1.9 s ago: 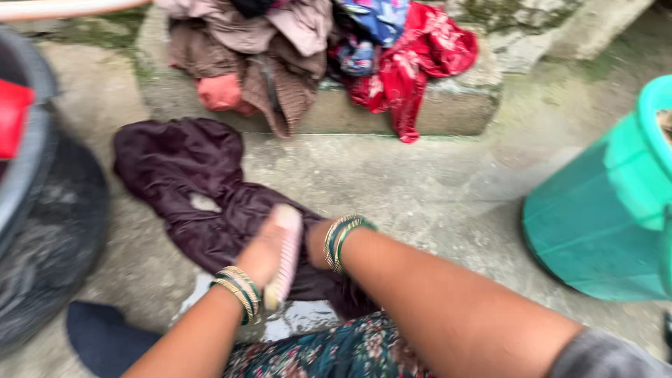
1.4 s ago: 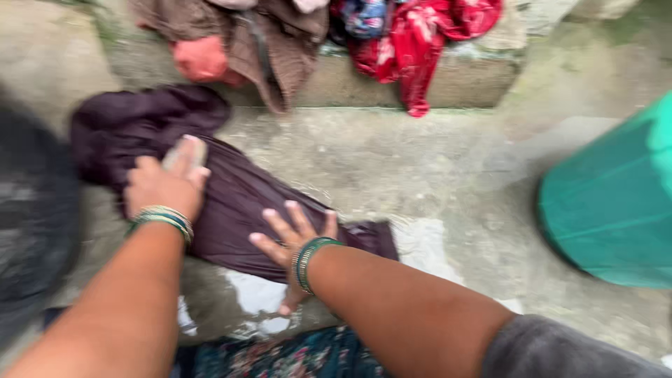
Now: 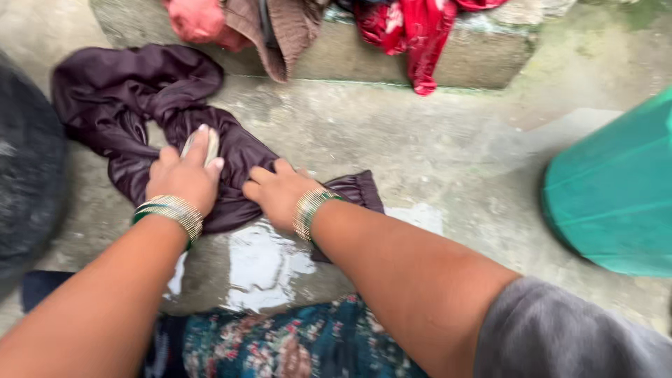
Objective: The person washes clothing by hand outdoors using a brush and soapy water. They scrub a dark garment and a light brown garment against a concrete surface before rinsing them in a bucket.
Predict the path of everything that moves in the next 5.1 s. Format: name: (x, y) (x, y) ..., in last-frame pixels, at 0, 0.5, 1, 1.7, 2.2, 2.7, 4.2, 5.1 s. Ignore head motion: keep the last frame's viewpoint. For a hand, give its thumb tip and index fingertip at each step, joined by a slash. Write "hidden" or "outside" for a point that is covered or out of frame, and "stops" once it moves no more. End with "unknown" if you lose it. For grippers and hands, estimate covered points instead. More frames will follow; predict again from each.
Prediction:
dark maroon pants: (178, 131) (185, 147) (208, 187) (219, 158) (240, 139) (237, 143) (212, 151) (223, 185)
pink-bristled scrub brush: (204, 149) (230, 168) (170, 96) (161, 183) (243, 199) (258, 211) (239, 161) (165, 119)
left hand: (223, 164)/(207, 128) (233, 182)/(197, 172) (188, 114)/(162, 85) (150, 143)/(125, 117) (239, 207)/(221, 185) (257, 238)/(272, 203) (244, 181)/(237, 147) (187, 134)/(160, 100)
right hand: (268, 215)/(250, 193) (269, 296)/(242, 210) (260, 284)/(240, 202) (339, 111)/(345, 89) (236, 312)/(215, 237) (251, 310)/(222, 253) (244, 258)/(247, 190) (240, 254)/(236, 183)

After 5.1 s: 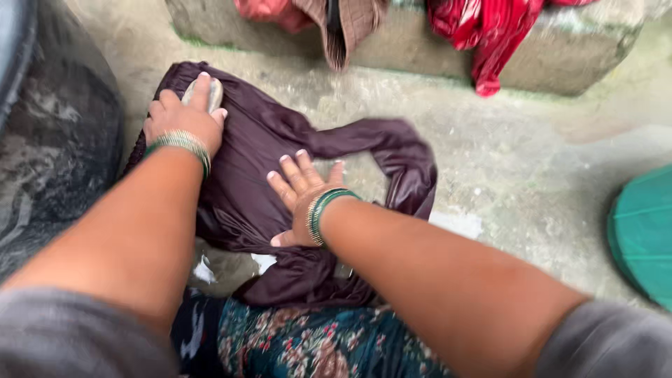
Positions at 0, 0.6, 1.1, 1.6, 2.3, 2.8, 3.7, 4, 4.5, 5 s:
dark maroon pants: (257, 173) (262, 163) (283, 188) (272, 148) (273, 139) (283, 203) (260, 146) (269, 178) (256, 215) outside
pink-bristled scrub brush: (204, 100) (207, 23) (194, 73) (191, 74) (239, 93) (261, 205) (288, 158) (261, 111) (341, 110) (341, 110)
left hand: (224, 117)/(200, 80) (222, 71)/(154, 7) (194, 76)/(123, 14) (214, 83)/(188, 44) (221, 115)/(203, 82) (268, 189)/(254, 158) (287, 190)/(282, 166) (260, 88)/(251, 58) (213, 126)/(209, 113) unknown
right hand: (270, 246)/(270, 171) (346, 52)/(347, 47) (272, 179)/(293, 131) (274, 267)/(268, 178) (266, 268)/(262, 189) (287, 173)/(290, 161) (270, 324)/(250, 241) (258, 288)/(244, 203) (273, 230)/(247, 162) (265, 132)/(252, 91)

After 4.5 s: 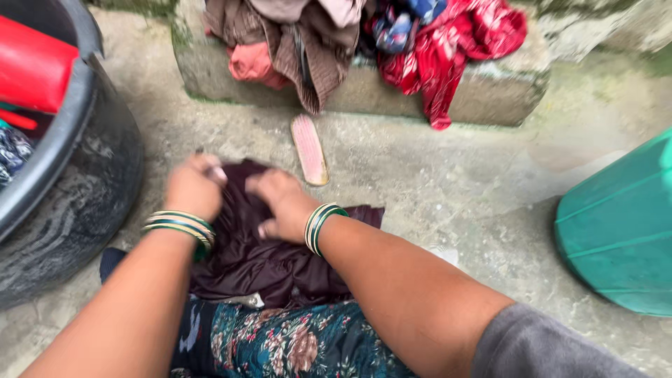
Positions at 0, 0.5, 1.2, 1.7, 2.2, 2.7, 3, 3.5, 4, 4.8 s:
dark maroon pants: (252, 242) (171, 39) (197, 124) (219, 77) (256, 201) (268, 212) (270, 219) (267, 216) (259, 226) (270, 255)
right hand: (265, 253)/(246, 199) (258, 175)/(249, 145) outside outside (299, 287)/(287, 257) (292, 188)/(294, 153) (305, 196)/(293, 177) (298, 210)/(287, 175) (289, 192)/(319, 145) (238, 221)/(252, 184)

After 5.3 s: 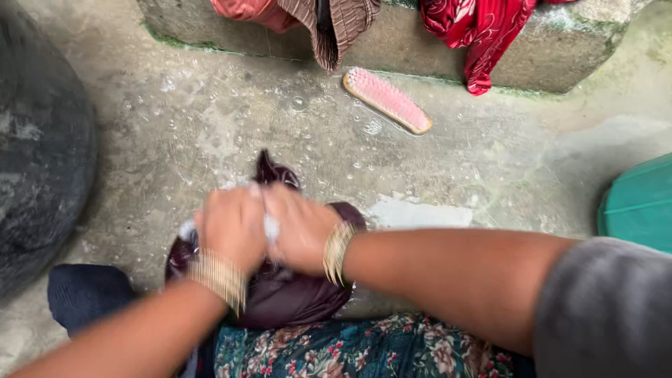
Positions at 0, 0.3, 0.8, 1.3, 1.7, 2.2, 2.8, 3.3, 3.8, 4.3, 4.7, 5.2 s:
dark maroon pants: (273, 268) (278, 217) (272, 256) (234, 294) (259, 276) (243, 247) (259, 203) (280, 273) (291, 249) (272, 234) (265, 278) (269, 270)
left hand: (256, 193)/(258, 210) (254, 108)/(240, 93) (233, 148)/(232, 152) (238, 168)/(238, 180) (220, 189)/(229, 196) (202, 159)/(197, 167) (159, 140)/(174, 136) (282, 173)/(272, 175) (265, 142)/(246, 134) (251, 138)/(240, 142) (285, 205)/(264, 198) (248, 185)/(244, 189)
right hand: (262, 246)/(258, 192) (251, 156)/(258, 94) (247, 183)/(249, 153) (201, 264)/(250, 176) (221, 238)/(239, 189) (194, 226)/(206, 152) (280, 164)/(311, 100) (280, 222)/(280, 160) (265, 184)/(273, 138) (267, 177)/(265, 147) (223, 280)/(251, 195) (254, 228)/(265, 192)

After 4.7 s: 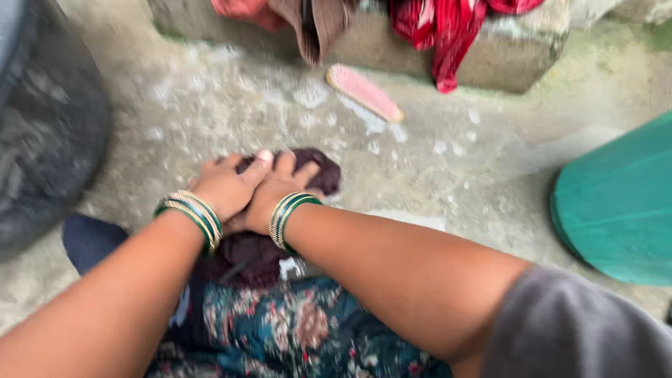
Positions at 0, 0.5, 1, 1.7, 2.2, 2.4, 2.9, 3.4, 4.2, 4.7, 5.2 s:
dark maroon pants: (257, 231) (261, 226) (269, 217) (263, 210) (258, 214) (252, 153) (254, 175) (260, 180) (247, 158) (254, 183) (251, 188)
left hand: (275, 168)/(258, 167) (244, 150)/(240, 157) (237, 137)/(234, 153) (250, 184)/(240, 211) (270, 124)/(262, 128) (260, 121)/(248, 82) (260, 146)/(249, 149) (262, 107)/(253, 121) (234, 143)/(231, 147) (228, 116)/(226, 141) (246, 125)/(229, 130)
right hand: (221, 225)/(246, 157) (248, 186)/(259, 158) (238, 180)/(255, 158) (280, 203)/(290, 195) (246, 191)/(287, 97) (244, 157)/(269, 87) (253, 193)/(266, 136) (248, 161)/(267, 136) (228, 185)/(229, 139) (222, 170)/(239, 132) (228, 179)/(252, 133)

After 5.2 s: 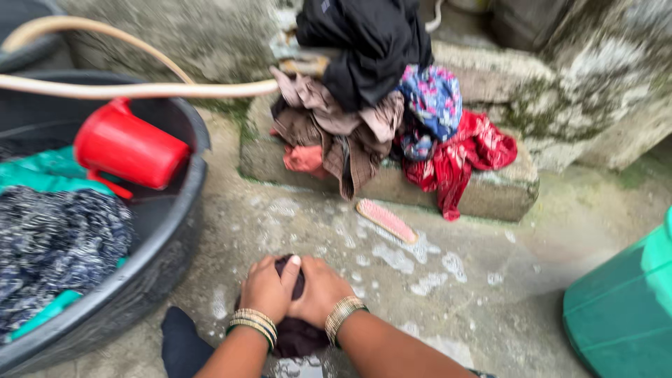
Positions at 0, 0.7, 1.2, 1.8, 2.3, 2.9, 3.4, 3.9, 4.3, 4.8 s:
dark maroon pants: (291, 310) (77, 183) (126, 195) hidden hidden hidden hidden hidden hidden hidden
light brown garment: hidden hidden outside outside outside outside (624, 295) (665, 314) (648, 294) (670, 272)
left hand: (295, 257)/(279, 259) (55, 202)/outside (179, 253)/(180, 249) (567, 298)/(593, 250) (646, 307)/(660, 289) (660, 322)/(642, 306) (606, 270)/(603, 245) (663, 252)/(640, 239) (617, 291)/(604, 260) (628, 247)/(607, 234)
right hand: (277, 302)/(299, 264) (104, 265)/(100, 218) (199, 306)/(184, 236) (640, 300)/outside (658, 330)/outside outside (602, 289)/(595, 250) (658, 254)/outside (600, 301)/(594, 287) (646, 271)/outside

